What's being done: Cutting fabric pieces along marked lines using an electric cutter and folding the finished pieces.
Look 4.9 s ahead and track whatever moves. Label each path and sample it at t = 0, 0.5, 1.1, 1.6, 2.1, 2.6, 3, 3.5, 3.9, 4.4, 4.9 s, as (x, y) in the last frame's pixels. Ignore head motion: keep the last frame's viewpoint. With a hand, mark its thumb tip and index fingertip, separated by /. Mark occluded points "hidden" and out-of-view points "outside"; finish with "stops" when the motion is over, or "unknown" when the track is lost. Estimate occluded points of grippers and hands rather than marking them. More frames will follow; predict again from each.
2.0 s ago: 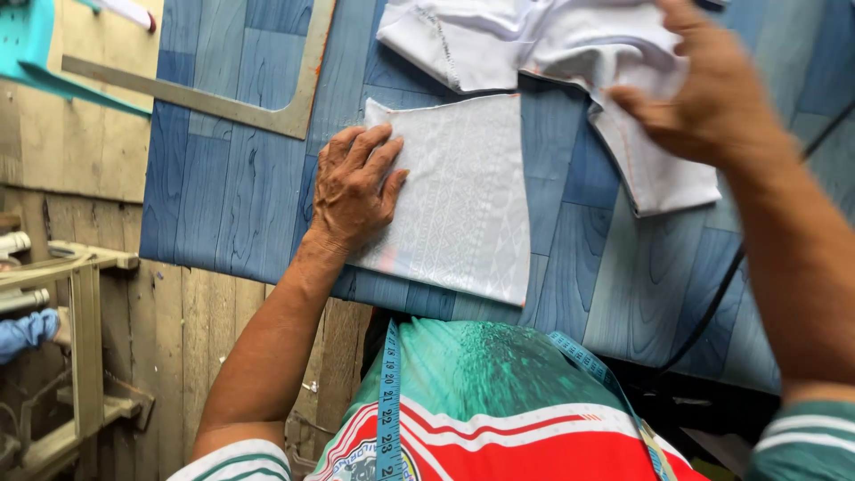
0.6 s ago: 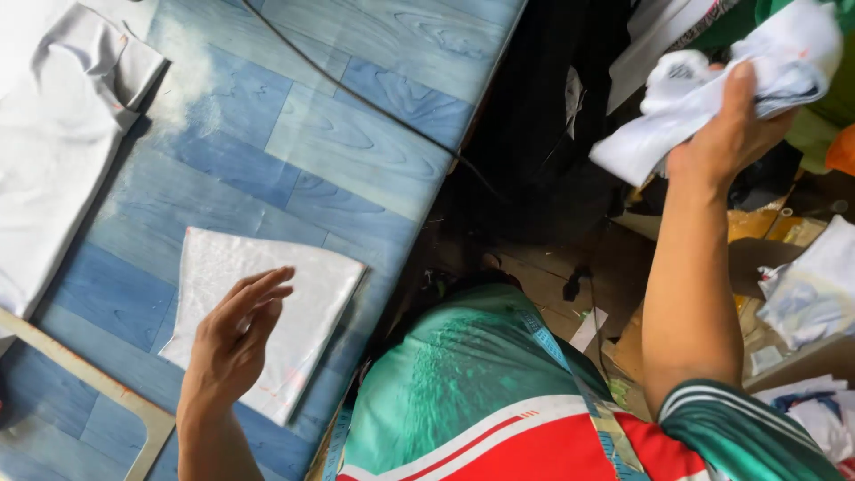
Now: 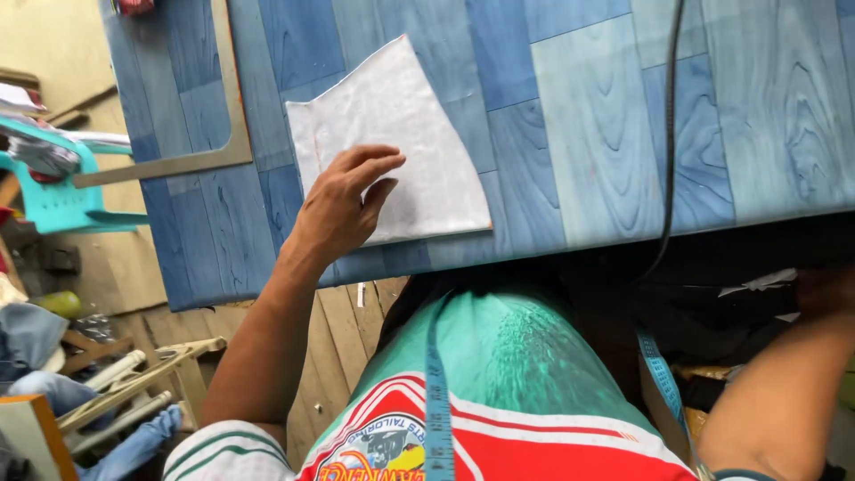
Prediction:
small white fabric strip: hidden hidden hidden hidden hidden outside outside outside outside outside (573, 231)
blue measuring tape: (437, 394) (378, 376) (437, 320) (446, 265) (452, 269) (474, 246) (499, 234) (535, 260) (340, 367) stops
left hand: (394, 182)/(408, 163) (347, 300)/(371, 319) (380, 331)/(388, 355) (375, 235)/(420, 226) (373, 194)/(393, 194) (372, 137)/(391, 127) (422, 84)/(451, 74) (426, 20)/(445, 13) (462, 323)/(499, 321) (451, 272)/(479, 271) (513, 248)/(577, 198)

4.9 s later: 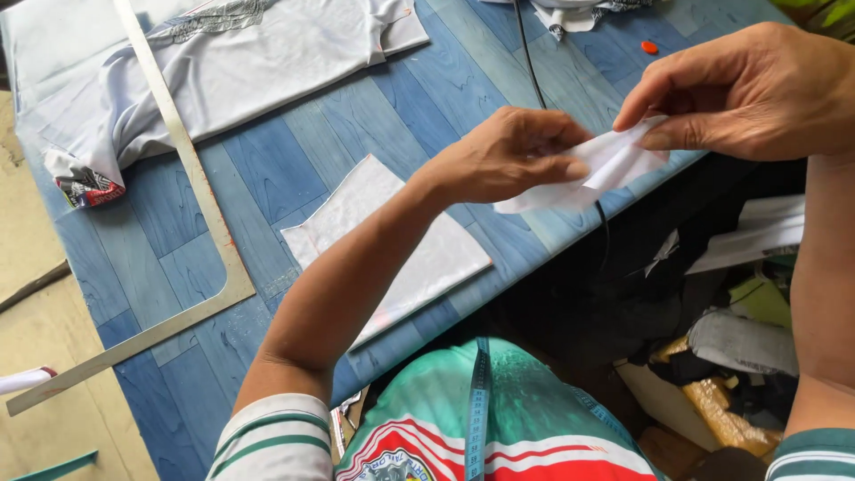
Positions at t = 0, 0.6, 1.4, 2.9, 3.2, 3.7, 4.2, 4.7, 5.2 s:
small white fabric strip: (594, 167) (440, 232) (434, 226) (436, 238) (436, 237) (440, 236) (439, 236) (423, 225) (421, 219)
left hand: (581, 172)/(585, 151) (391, 224)/(395, 219) (393, 191)/(396, 190) (398, 191)/(391, 192) (395, 188)/(383, 192) (398, 188)/(390, 192) (391, 193)/(391, 194) (399, 198)/(400, 194) (392, 191)/(388, 191)
right hand: (646, 141)/(620, 125) (504, 233)/(501, 208) (479, 242)/(483, 236) (462, 295)/(474, 260) (467, 290)/(480, 259) (471, 286)/(483, 256) (478, 289)/(483, 256) (432, 230)/(425, 209) (432, 224)/(422, 212)

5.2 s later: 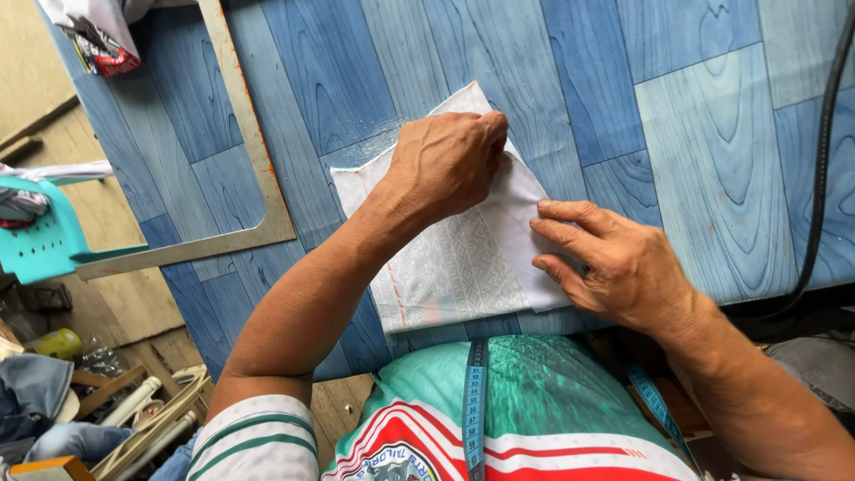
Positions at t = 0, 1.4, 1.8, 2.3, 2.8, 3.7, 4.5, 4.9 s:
small white fabric strip: (524, 220) (506, 176) (502, 169) (505, 168) (487, 157) hidden outside outside
metal L-square ruler: (271, 200) (271, 200) (271, 200) (271, 200) (271, 200) (229, 140) (238, 106) outside
left hand: (495, 154)/(489, 152) (486, 134)/(484, 77) (488, 138)/(503, 72) (489, 138)/(522, 55) (454, 145)/(476, 98) (276, 171)/(215, 149) (266, 132)/(230, 100) (11, 238)/(99, 281)
right hand: (537, 250)/(529, 224) (482, 195)/(494, 141) (480, 196)/(498, 142) (479, 196)/(498, 145) (502, 192)/(501, 193) outside (523, 265)/(546, 210) (621, 307)/(631, 266)

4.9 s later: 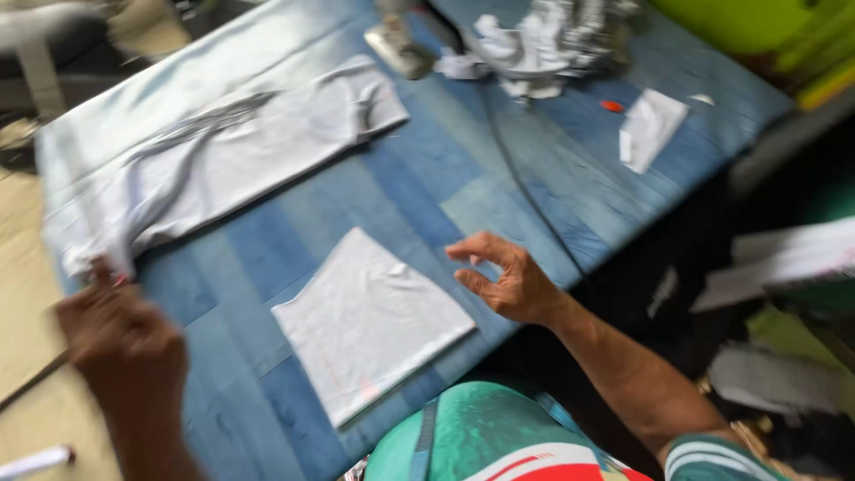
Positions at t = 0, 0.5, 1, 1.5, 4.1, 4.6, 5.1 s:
metal L-square ruler: (91, 227) (456, 258) (676, 57) outside hidden hidden hidden
left hand: (114, 296)/(146, 332) (389, 271)/(364, 243) (389, 221)/(393, 183) (299, 244)/(302, 221) unknown
right hand: (458, 276)/(449, 250) (692, 219)/(679, 171) (692, 202)/(680, 210) (816, 145)/(743, 126) unknown

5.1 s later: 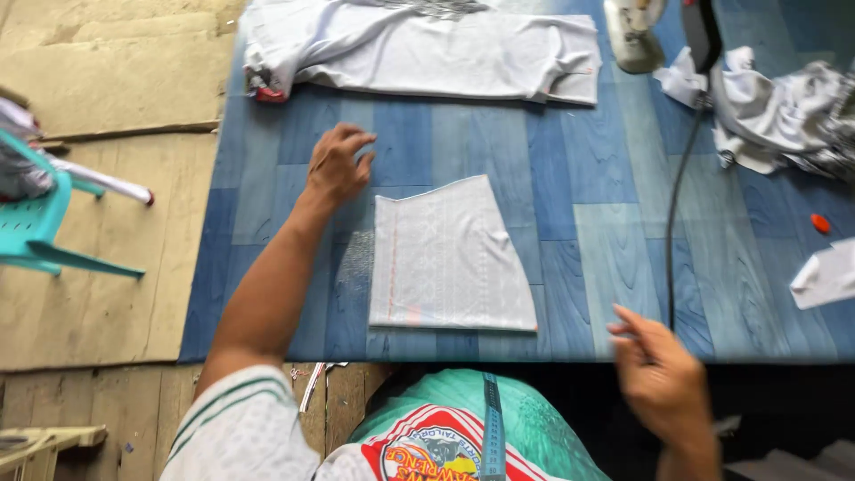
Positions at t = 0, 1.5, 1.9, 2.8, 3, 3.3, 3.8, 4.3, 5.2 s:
white sleeve piece with orange marks: (448, 261) (448, 261) (448, 261) (551, 275) (474, 240) (371, 128) (343, 141) (343, 141) hidden
large white printed shirt panel: (427, 51) (395, 148) (392, 140) (373, 132) (373, 132) (373, 132) (428, 126) (418, 132) (324, 161)
left hand: (367, 152)/(374, 135) (283, 204)/(283, 175) (270, 201)/(278, 183) (518, 237)/(526, 219) (455, 178)/(457, 148) (388, 78)/(391, 28) (404, 179)/(400, 133) (399, 191)/(403, 154) (242, 194)/(266, 171)
right hand: (627, 343)/(629, 311) (490, 145)/(484, 121) (578, 208)/(598, 172) (561, 272)/(586, 226) (503, 271)/(506, 259) (393, 161)/(409, 139) (530, 41)/(568, 22) (502, 37)/(507, 29) (270, 300)/(258, 236)

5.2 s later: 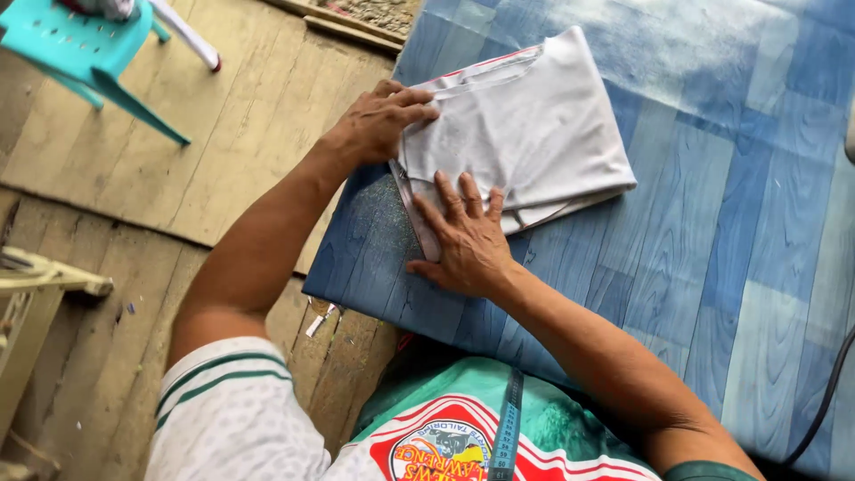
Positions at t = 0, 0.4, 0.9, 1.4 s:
large white printed shirt panel: (514, 134) (507, 191) (546, 201) (522, 180)
left hand: (402, 131)/(437, 116) (403, 274)/(429, 242) (501, 238)/(519, 192) (534, 182)/(519, 187)
right hand: (411, 262)/(421, 190) (498, 292)/(486, 285) (540, 276)/(574, 226) (615, 286)/(654, 254)

